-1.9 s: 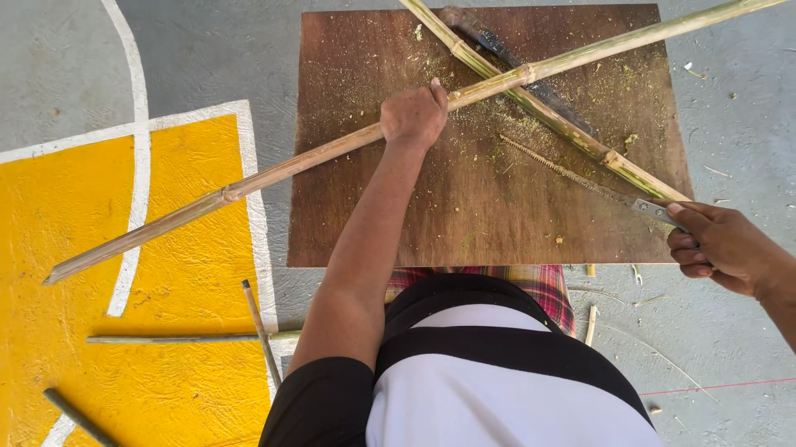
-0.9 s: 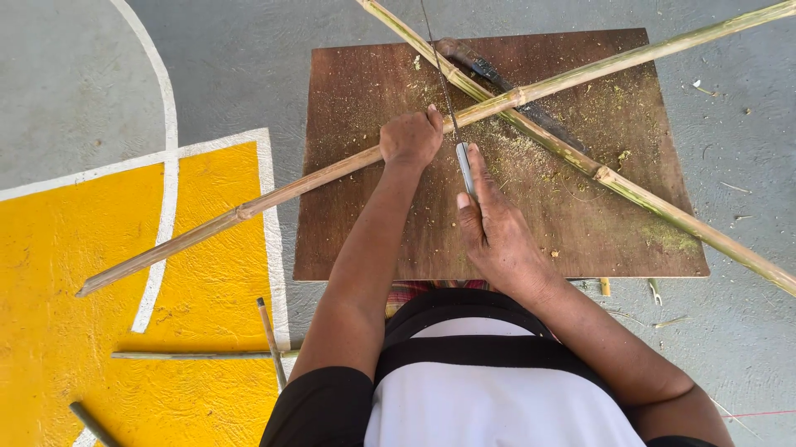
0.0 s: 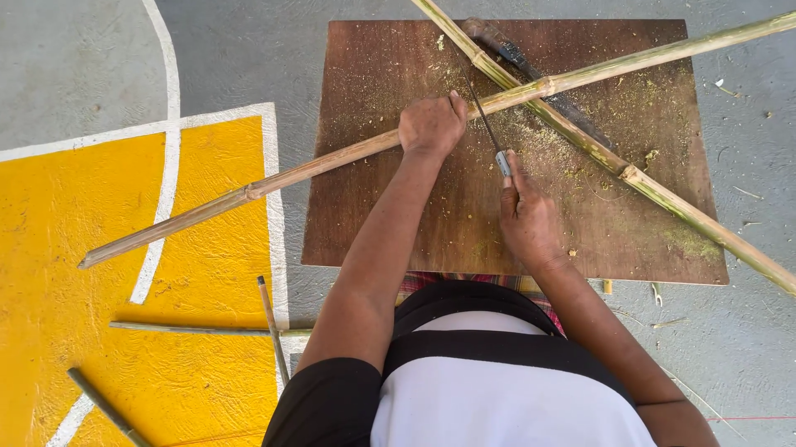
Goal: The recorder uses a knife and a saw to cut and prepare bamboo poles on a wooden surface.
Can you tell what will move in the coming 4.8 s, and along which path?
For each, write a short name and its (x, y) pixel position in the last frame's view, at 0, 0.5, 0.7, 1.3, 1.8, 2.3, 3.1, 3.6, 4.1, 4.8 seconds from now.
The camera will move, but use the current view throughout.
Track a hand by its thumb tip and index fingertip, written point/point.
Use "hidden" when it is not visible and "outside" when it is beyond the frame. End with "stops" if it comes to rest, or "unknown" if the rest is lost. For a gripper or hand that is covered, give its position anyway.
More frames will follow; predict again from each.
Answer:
long bamboo pole with slanted tip: (473, 109) (473, 111) (475, 110) (473, 112) (474, 121) (474, 119) (475, 123) (484, 125) (468, 107) (472, 107)
narrow hand saw with gray handle: (493, 137) (498, 154) (507, 171) (506, 166) (501, 175) (501, 167) (479, 122) (524, 176) (516, 169) (517, 166)
left hand: (458, 93)/(442, 133) (460, 95)/(442, 132) (460, 96)/(442, 132) (461, 99)/(441, 133) (462, 104)/(441, 138) (460, 109)/(440, 147) (459, 110)/(444, 146) (477, 132)/(463, 128) (458, 120)/(451, 105) (464, 126)/(455, 116)
right hand: (505, 180)/(510, 151) (514, 201)/(519, 170) (522, 213)/(527, 181) (523, 207)/(524, 177) (516, 210)/(519, 179) (511, 203)/(515, 161) (500, 175)/(500, 137) (540, 228)/(542, 196) (532, 215)/(534, 185) (531, 212)/(535, 181)

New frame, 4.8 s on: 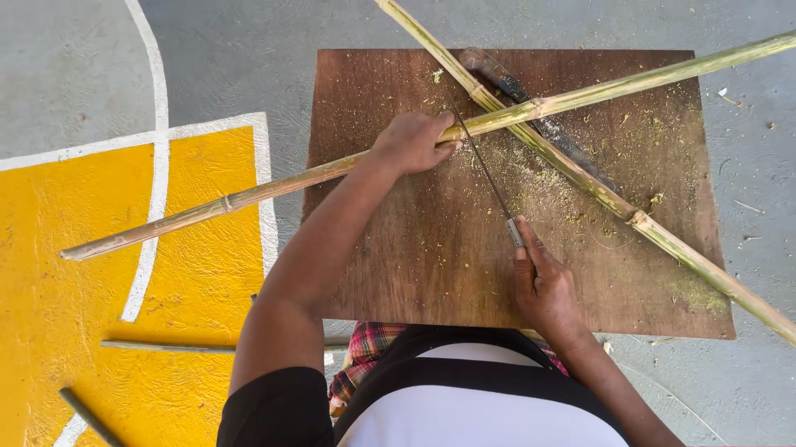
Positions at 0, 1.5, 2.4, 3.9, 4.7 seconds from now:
narrow hand saw with gray handle: (502, 202) (492, 181) (483, 177) (466, 129) (471, 152)
left hand: (451, 151)/(442, 140) (458, 108)/(436, 140) stops
right hand: (517, 251)/(521, 218) (503, 232)/(509, 197) (494, 223)/(501, 186) (480, 177)/(486, 139) (486, 197)/(492, 157)

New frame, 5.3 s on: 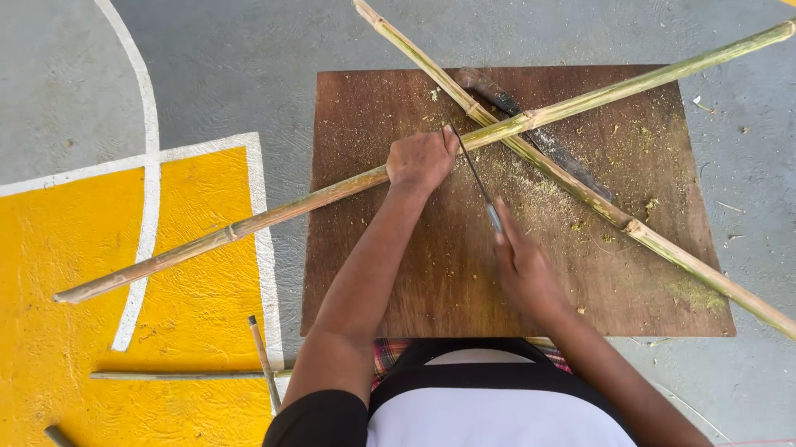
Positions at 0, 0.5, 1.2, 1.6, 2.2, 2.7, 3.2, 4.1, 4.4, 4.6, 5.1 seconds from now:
narrow hand saw with gray handle: (483, 190) (469, 169) (490, 201) (467, 162) (476, 183) (472, 177) (466, 168) (456, 152) (485, 200) (464, 159) (481, 208)
right hand: (498, 230)/(500, 194) (485, 208)/(487, 173) (502, 240)/(505, 202) (486, 208)/(489, 169) (489, 223)/(492, 185) (486, 219)/(491, 181) (483, 211)/(487, 171) (482, 203)/(480, 162) (498, 246)/(501, 209) (487, 210)/(490, 176) (497, 251)/(500, 214)

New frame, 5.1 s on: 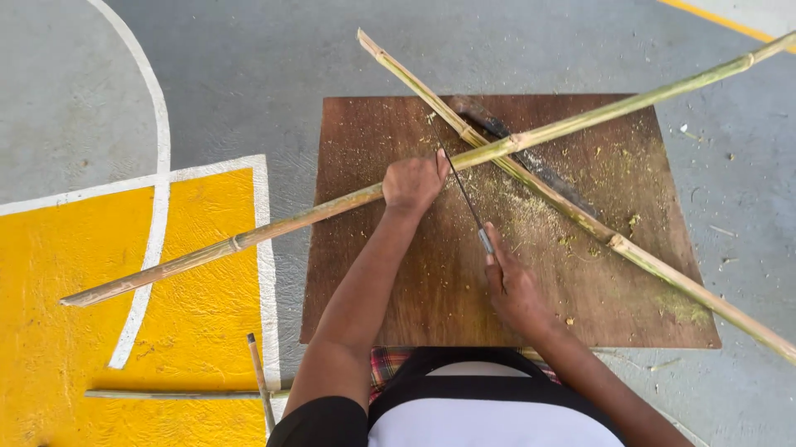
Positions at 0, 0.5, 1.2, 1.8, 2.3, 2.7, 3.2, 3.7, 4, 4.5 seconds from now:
narrow hand saw with gray handle: (475, 215) (477, 212) (461, 172) (454, 160) (458, 165) (482, 212) (482, 210) (481, 206) (451, 151) (456, 164)
left hand: (444, 153)/(424, 177) (444, 151)/(432, 163) (441, 158)/(429, 167) (444, 144)/(426, 174) stops
right hand: (491, 256)/(494, 222) (490, 259)/(493, 221) (476, 209)/(482, 179) (472, 205)/(475, 171) (476, 209)/(479, 175) (495, 252)/(497, 215) (495, 246)/(496, 211) (494, 247)/(494, 211) (469, 198)/(469, 164) (476, 211)/(476, 175)

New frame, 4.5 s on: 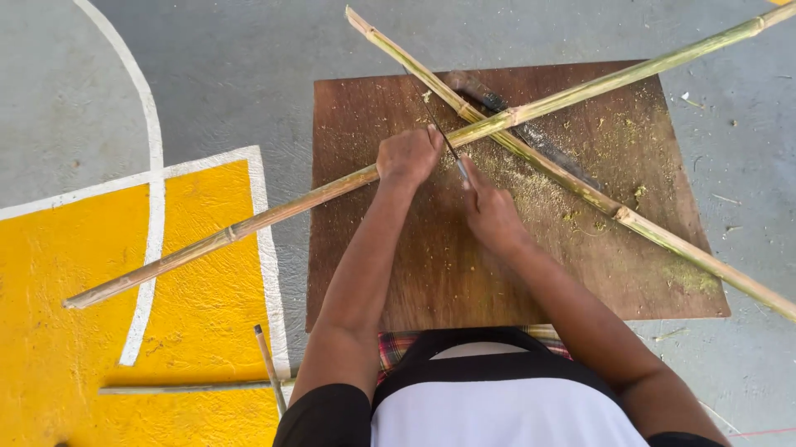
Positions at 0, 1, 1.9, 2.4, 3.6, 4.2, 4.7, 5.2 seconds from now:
narrow hand saw with gray handle: (451, 148) (460, 156) (461, 156) (487, 200) (477, 193) (480, 197) (477, 194) (476, 190)
left hand: (436, 126)/(422, 159) (444, 162)/(432, 146) (442, 134)/(432, 146) (442, 138)/(430, 150) stops
right hand: (474, 196)/(472, 159) (475, 201)/(476, 162) (478, 199)/(479, 161) (506, 243)/(506, 205) (491, 235)/(495, 194) stops

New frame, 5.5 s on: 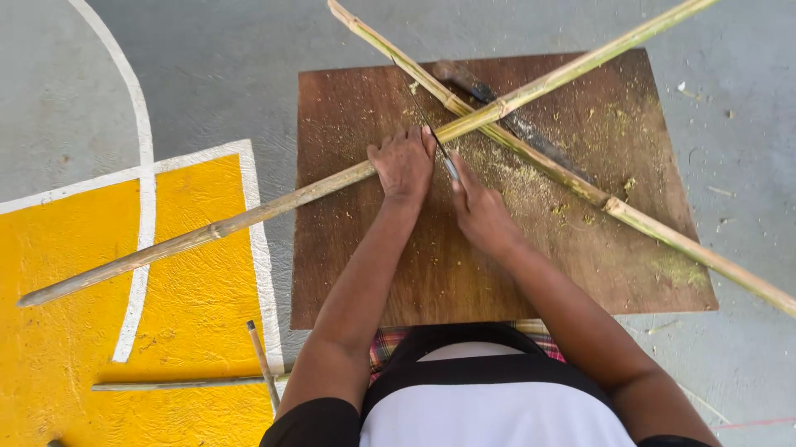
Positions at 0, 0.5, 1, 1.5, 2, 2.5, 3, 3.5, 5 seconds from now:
narrow hand saw with gray handle: (440, 145) (449, 164) (455, 173) (463, 189) (463, 194) (464, 193) (453, 178) (437, 133) (440, 136)
left hand: (427, 125)/(415, 141) (426, 127)/(415, 149) (427, 122)/(415, 146) (419, 116)/(415, 147) (419, 117)/(413, 155) (418, 115)/(412, 153) (417, 111)/(416, 151) (426, 124)/(416, 141) (435, 131)/(420, 141)
right hand: (461, 191)/(460, 150) (465, 203)/(469, 168) (477, 219)/(479, 180) (473, 221)/(475, 181) (472, 231)/(475, 187) (475, 232)/(477, 192) (468, 220)/(469, 178) (451, 177)/(455, 140) (459, 181)/(461, 142)

